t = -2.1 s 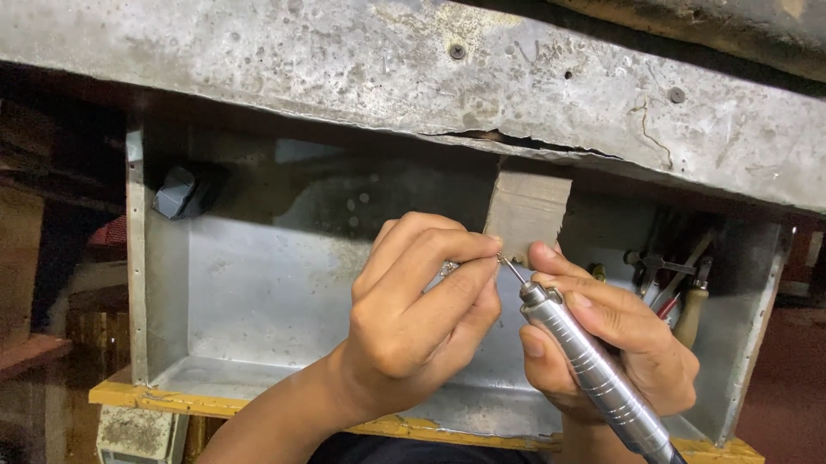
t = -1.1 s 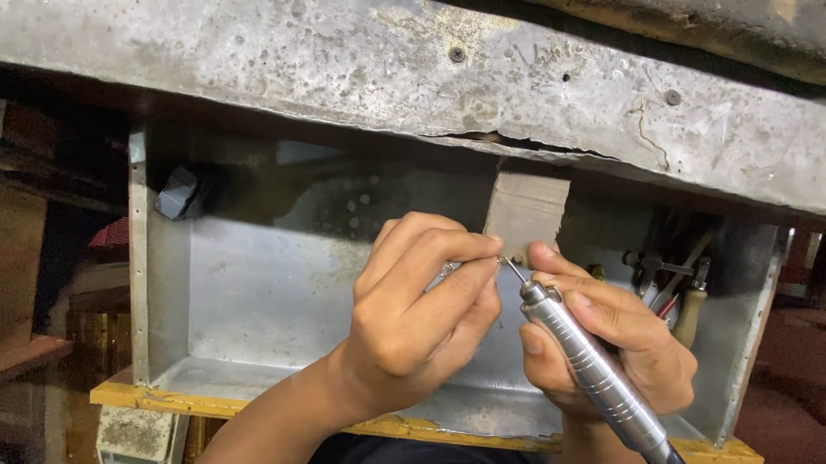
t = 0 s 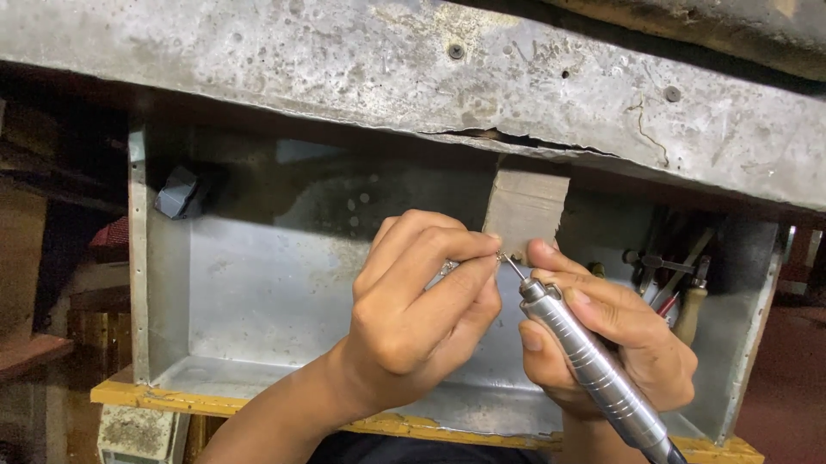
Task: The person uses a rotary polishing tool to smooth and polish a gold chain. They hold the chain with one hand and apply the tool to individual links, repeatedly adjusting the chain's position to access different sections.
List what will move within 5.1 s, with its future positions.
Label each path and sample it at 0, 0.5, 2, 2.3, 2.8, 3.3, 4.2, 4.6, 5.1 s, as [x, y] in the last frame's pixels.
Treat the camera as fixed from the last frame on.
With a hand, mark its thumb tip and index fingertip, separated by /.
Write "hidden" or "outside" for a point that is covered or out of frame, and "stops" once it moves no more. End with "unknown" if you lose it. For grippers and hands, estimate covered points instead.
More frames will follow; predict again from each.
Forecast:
silver rotary polishing tool: [592, 367] [602, 371] [626, 369] [593, 371] [646, 345] [594, 370] stops
gold chain: [498, 255] [497, 258] [541, 341] [528, 347] [486, 256] [494, 253] stops
left hand: [487, 257]/[487, 271] [487, 257]/[487, 268] [516, 356]/[522, 354] [518, 356]/[528, 357] [476, 256]/[483, 268] [484, 253]/[484, 260] [492, 258]/[487, 265] stops
right hand: [522, 328]/[568, 305] [536, 338]/[580, 304] [562, 320]/[559, 313] [528, 316]/[522, 322] [607, 326]/[644, 282] [538, 343]/[579, 303] [534, 330]/[574, 302] stops

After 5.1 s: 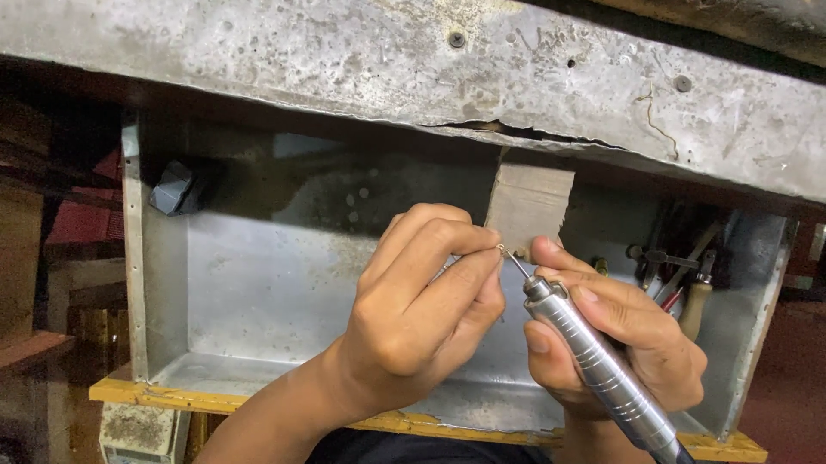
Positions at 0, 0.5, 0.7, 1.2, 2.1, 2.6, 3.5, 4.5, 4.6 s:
silver rotary polishing tool: [599, 367] [600, 368] [600, 369] [600, 368] [635, 388] [602, 369] [609, 366] [628, 362] [610, 370]
gold chain: [499, 247] [500, 248] [501, 248] [501, 249] [497, 256] [520, 332] [528, 326] [496, 251] [498, 250]
left hand: [492, 256]/[487, 263] [492, 256]/[486, 266] [491, 252]/[486, 266] [492, 256]/[487, 270] [489, 259]/[484, 263] [502, 322]/[518, 332] [511, 336]/[518, 336] [485, 249]/[488, 262] [488, 252]/[490, 262]
right hand: [532, 327]/[575, 300] [531, 328]/[575, 301] [533, 331]/[578, 302] [531, 329]/[575, 303] [599, 359]/[623, 332] [523, 324]/[515, 311] [532, 312]/[534, 302] [575, 331]/[632, 297] [557, 350]/[602, 303]

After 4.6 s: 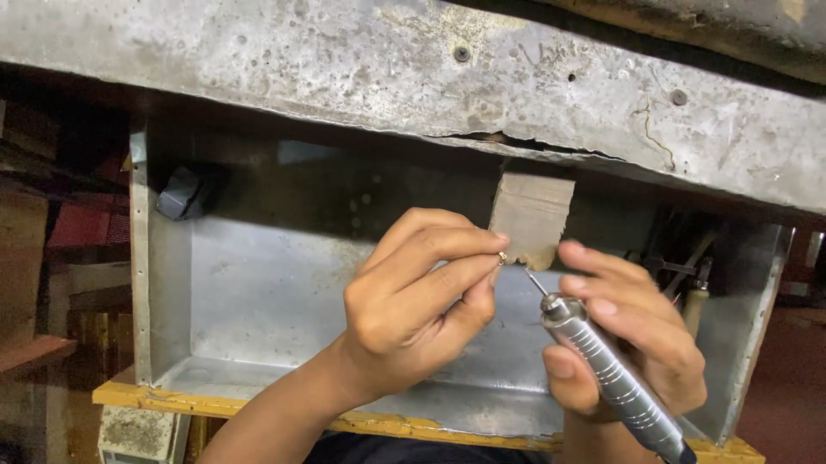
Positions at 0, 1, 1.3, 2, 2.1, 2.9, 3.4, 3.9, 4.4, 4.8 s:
silver rotary polishing tool: [610, 374] [601, 370] [601, 372] [601, 370] [601, 371] [601, 371] [601, 370] [601, 370] [648, 379] [616, 375]
gold chain: [502, 256] [511, 254] [512, 254] [513, 255] [512, 254] [513, 254] [513, 253] [513, 254] [508, 292] [527, 332]
left hand: [492, 259]/[494, 269] [504, 261]/[501, 263] [507, 260]/[501, 263] [508, 259]/[501, 265] [509, 261]/[501, 263] [509, 265]/[500, 263] [509, 263]/[501, 265] [510, 263]/[500, 269] [498, 289]/[506, 300] [508, 335]/[517, 337]
right hand: [558, 354]/[603, 309] [542, 334]/[583, 305] [544, 331]/[583, 305] [542, 331]/[582, 306] [543, 332]/[581, 305] [541, 331]/[583, 306] [539, 329]/[581, 305] [538, 333]/[581, 305] [589, 324]/[603, 333] [536, 321]/[531, 309]

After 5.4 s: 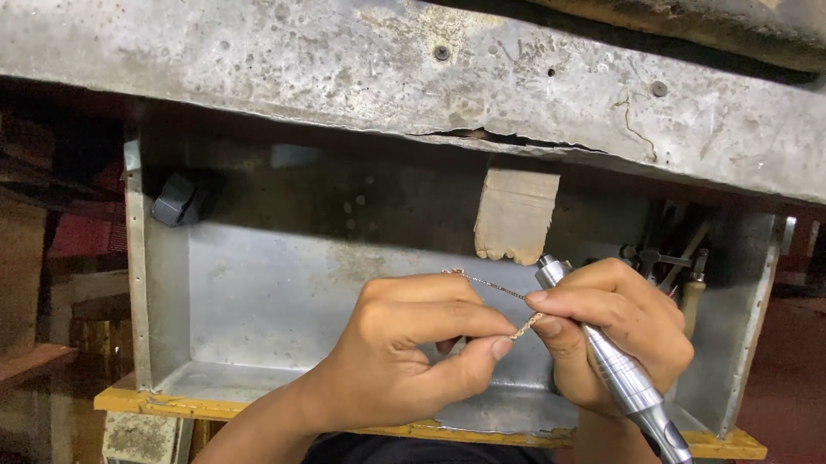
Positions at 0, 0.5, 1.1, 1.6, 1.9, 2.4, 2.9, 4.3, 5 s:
silver rotary polishing tool: [612, 361] [639, 335] [597, 366] [583, 367] stops
gold chain: [527, 325] [502, 309] [486, 254] stops
left hand: [506, 339]/[514, 343] [491, 311]/[502, 320] [478, 266]/[480, 261] [480, 269]/[481, 257] [484, 265]/[482, 257] [482, 261]/[482, 257] [485, 263]/[483, 258] stops
right hand: [540, 314]/[535, 299] [595, 265]/[587, 250] [545, 347]/[590, 302] [525, 336]/[561, 303] stops

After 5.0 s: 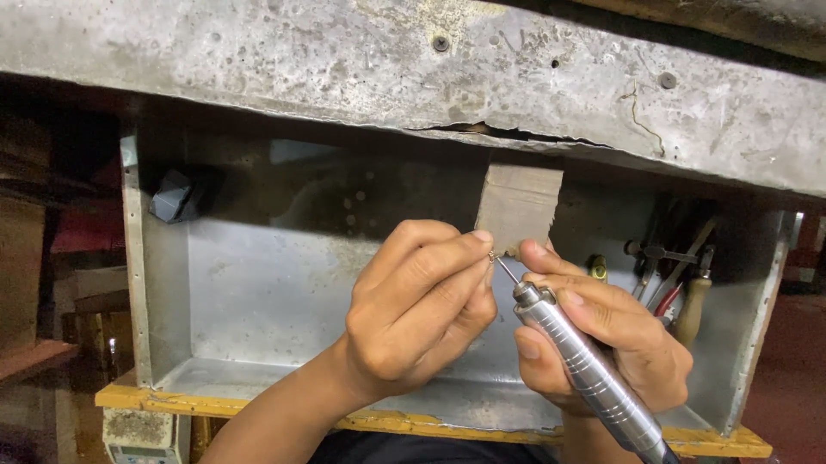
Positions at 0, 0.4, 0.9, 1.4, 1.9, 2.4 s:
silver rotary polishing tool: [587, 369] [587, 368] [667, 391] [609, 370] [618, 364] [620, 366]
gold chain: [492, 255] [492, 256] [493, 283] [528, 331] [520, 321] [525, 328]
left hand: [490, 266]/[482, 259] [490, 264]/[482, 258] [483, 292]/[495, 291] [512, 335]/[524, 338] [504, 326]/[509, 327] [510, 344]/[517, 346]
right hand: [524, 336]/[564, 305] [519, 329]/[561, 303] [619, 337]/[653, 350] [520, 334]/[514, 289] [530, 319]/[538, 309] [531, 316]/[541, 309]

